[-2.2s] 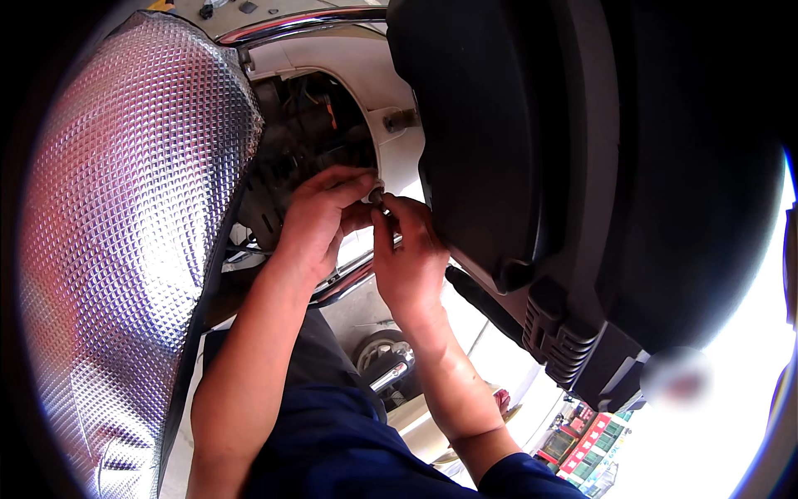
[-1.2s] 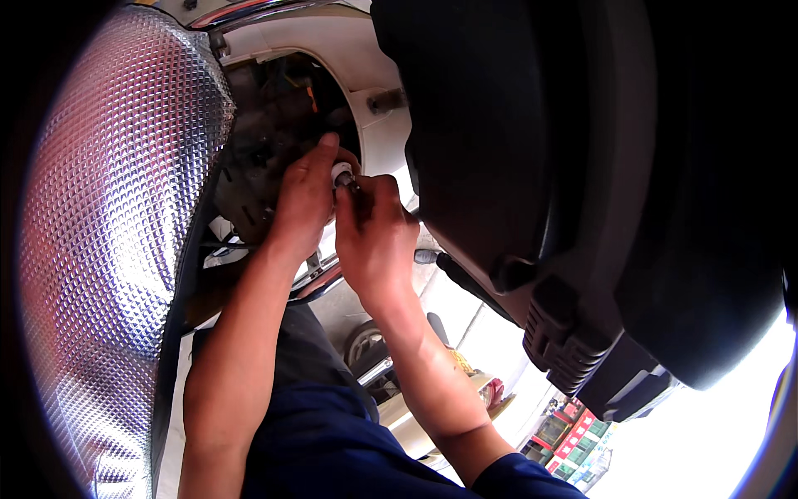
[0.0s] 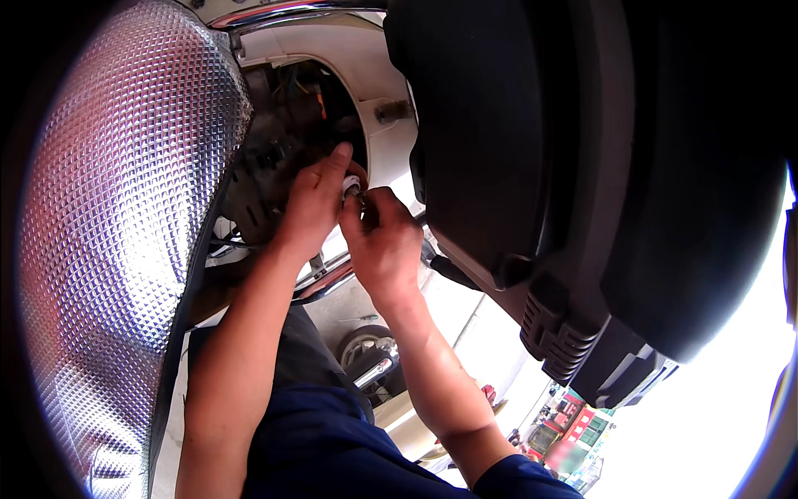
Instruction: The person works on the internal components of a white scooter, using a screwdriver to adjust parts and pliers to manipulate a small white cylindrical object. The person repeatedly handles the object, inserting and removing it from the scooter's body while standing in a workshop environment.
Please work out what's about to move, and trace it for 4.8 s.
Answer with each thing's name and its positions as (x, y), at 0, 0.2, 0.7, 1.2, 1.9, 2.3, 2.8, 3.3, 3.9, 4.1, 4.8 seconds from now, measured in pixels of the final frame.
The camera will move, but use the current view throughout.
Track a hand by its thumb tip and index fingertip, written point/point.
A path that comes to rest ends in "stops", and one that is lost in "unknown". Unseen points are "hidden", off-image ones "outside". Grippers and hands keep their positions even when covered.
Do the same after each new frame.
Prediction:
white cylindrical bulb socket: (352, 186) (351, 185) (354, 184) (344, 177) (336, 173) (336, 176) (329, 173) (320, 176) (321, 172) (315, 181) (332, 178)
small light bulb: (359, 200) (360, 200) (364, 201) (358, 220) (380, 194) (373, 193) hidden hidden hidden (362, 199) (372, 204)
left hand: (344, 145)/(361, 182) (347, 147)/(362, 184) (346, 147)/(362, 184) (331, 143)/(352, 178) (324, 137)/(345, 167) (324, 137)/(343, 164) (334, 175)/(338, 164) (326, 187)/(327, 168) (327, 176)/(331, 168) (316, 179)/(325, 170) (310, 160)/(346, 158)
right hand: (350, 202)/(365, 206) (350, 201)/(364, 206) (351, 201)/(362, 205) (345, 208)/(356, 216) (347, 183)/(358, 166) (350, 179)/(355, 174) (348, 172)/(347, 172) (338, 170)/(337, 167) (346, 183)/(338, 176) (357, 211)/(346, 181) (369, 210)/(366, 187)

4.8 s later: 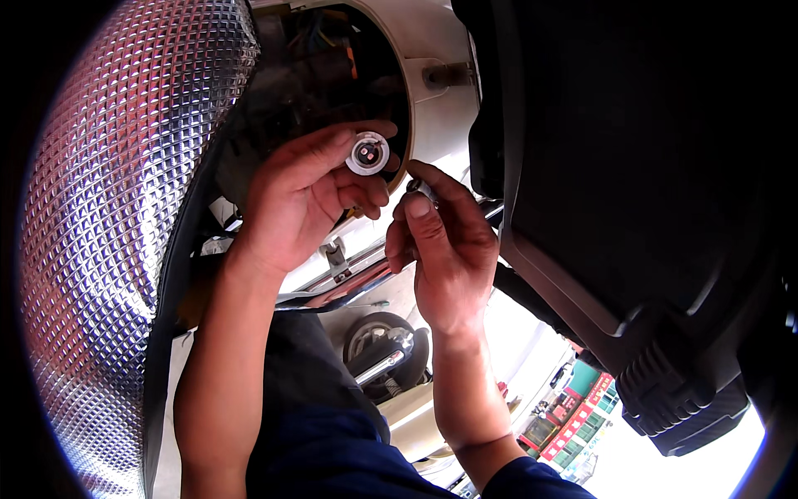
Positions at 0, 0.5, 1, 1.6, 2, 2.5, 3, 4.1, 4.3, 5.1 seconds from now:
white cylindrical bulb socket: (367, 152) (376, 151) (378, 149) (380, 163) (381, 166) (378, 164) (379, 167) (371, 164) (367, 156) (374, 155)
small light bulb: (420, 191) (417, 183) (415, 182) (409, 180) (403, 179) (411, 180) (398, 178) stops
left hand: (339, 127)/(385, 128) (347, 124)/(388, 133) (352, 124)/(390, 132) (359, 142)/(390, 144) (363, 145)/(390, 146) (366, 139)/(392, 145) (366, 133)/(394, 146) (361, 120)/(380, 152) (354, 115)/(377, 151) (369, 115)/(374, 154)
right hand: (418, 200)/(411, 168) (425, 196)/(419, 177) (422, 195)/(417, 174) (416, 190)/(414, 167) (405, 192)/(407, 169) (419, 189)/(418, 173) (387, 193)/(412, 170) (388, 200)/(409, 166) stops

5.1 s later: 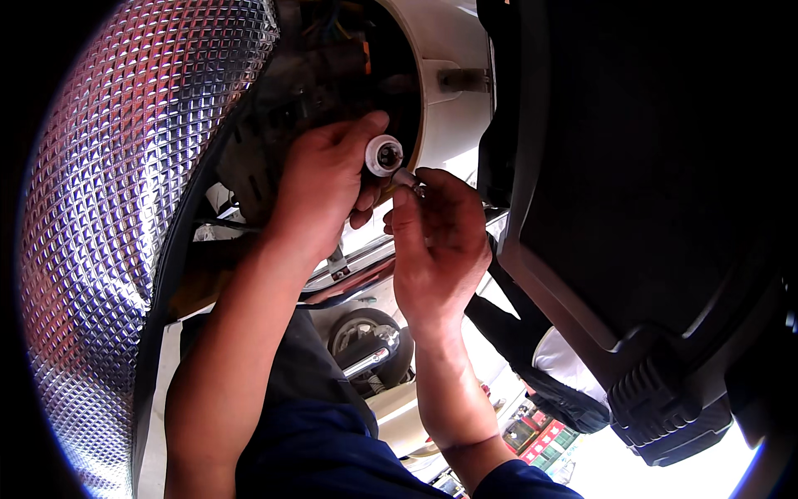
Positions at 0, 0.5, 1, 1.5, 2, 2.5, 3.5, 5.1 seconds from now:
white cylindrical bulb socket: (384, 155) (383, 155) (373, 160) (373, 161) (375, 163) (385, 172) (378, 165) (381, 150)
small light bulb: (409, 182) (408, 183) (399, 185) (399, 185) (392, 181) (402, 183) (394, 179) (391, 164)
right hand: (398, 201)/(422, 176) (398, 199)/(421, 178) (388, 203)/(414, 176) (401, 202)/(412, 176) (387, 202)/(412, 176) (393, 195)/(414, 184) (391, 190)/(408, 180) (380, 171)/(404, 178)

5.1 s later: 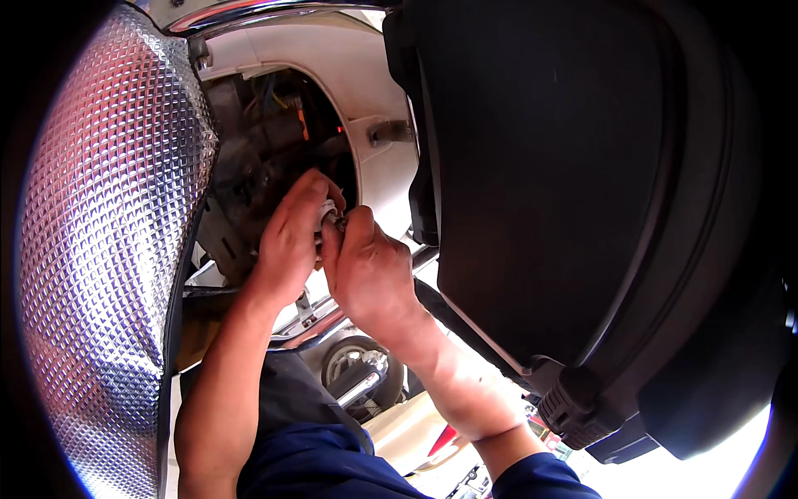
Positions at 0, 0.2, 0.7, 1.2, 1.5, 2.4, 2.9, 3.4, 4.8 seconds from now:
small light bulb: (338, 222) (337, 217) (341, 220) (340, 218) (330, 226) (324, 234) (326, 238) (328, 236) (329, 251)
left hand: (318, 181)/(338, 209) (319, 180)/(338, 207) (327, 181)/(336, 206) (322, 180)/(333, 199) (308, 182)/(334, 177) (309, 190)/(334, 176) (312, 196)/(337, 180) (314, 186)/(340, 184) (306, 168)/(329, 202)
right hand: (329, 230)/(351, 233) (328, 227)/(351, 226) (332, 229)/(355, 233) (326, 226)/(349, 229) (319, 230)/(343, 225) (319, 241)/(336, 234) (317, 242)/(338, 242) (314, 240)/(338, 240) (320, 247)/(336, 244)

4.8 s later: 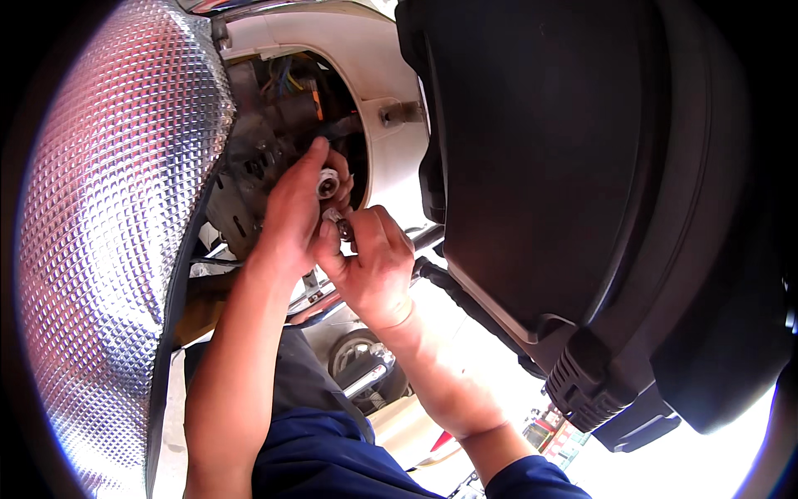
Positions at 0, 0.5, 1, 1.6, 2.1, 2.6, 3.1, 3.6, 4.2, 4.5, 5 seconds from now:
white cylindrical bulb socket: (327, 183) (312, 184) (304, 189) (323, 175) stops
small light bulb: (339, 225) (374, 202) (368, 199) (237, 457) outside outside hidden hidden hidden hidden hidden
left hand: (319, 145)/(341, 178) (296, 144)/(333, 167) (283, 176)/(310, 160) (217, 454)/(222, 449) outside outside unknown
right hand: (330, 220)/(346, 217) (375, 210)/(378, 204) (360, 208)/(374, 197) (375, 174)/(376, 162) outside outside unknown

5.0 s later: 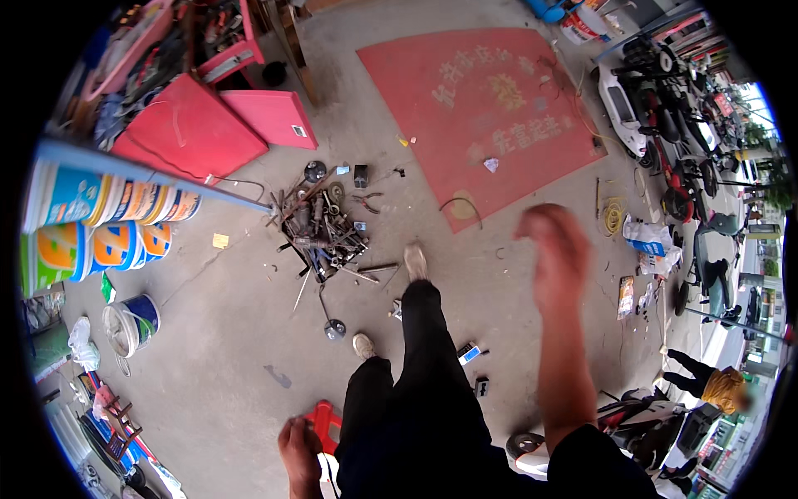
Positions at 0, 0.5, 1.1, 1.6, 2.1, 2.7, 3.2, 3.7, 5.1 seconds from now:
needle-nose pliers: (365, 200) (365, 200) (437, 237) outside outside outside outside (652, 494) (676, 447)
left hand: (296, 421)/(308, 429) (350, 394)/(361, 399) (359, 320)/(356, 312) outside outside outside outside (652, 472)/(651, 470) (671, 437)/(672, 434)
right hand: (524, 237)/(518, 236) (383, 205)/(386, 203) (443, 269)/(450, 257) outside outside outside outside (643, 494)/(641, 493) (672, 452)/(669, 451)

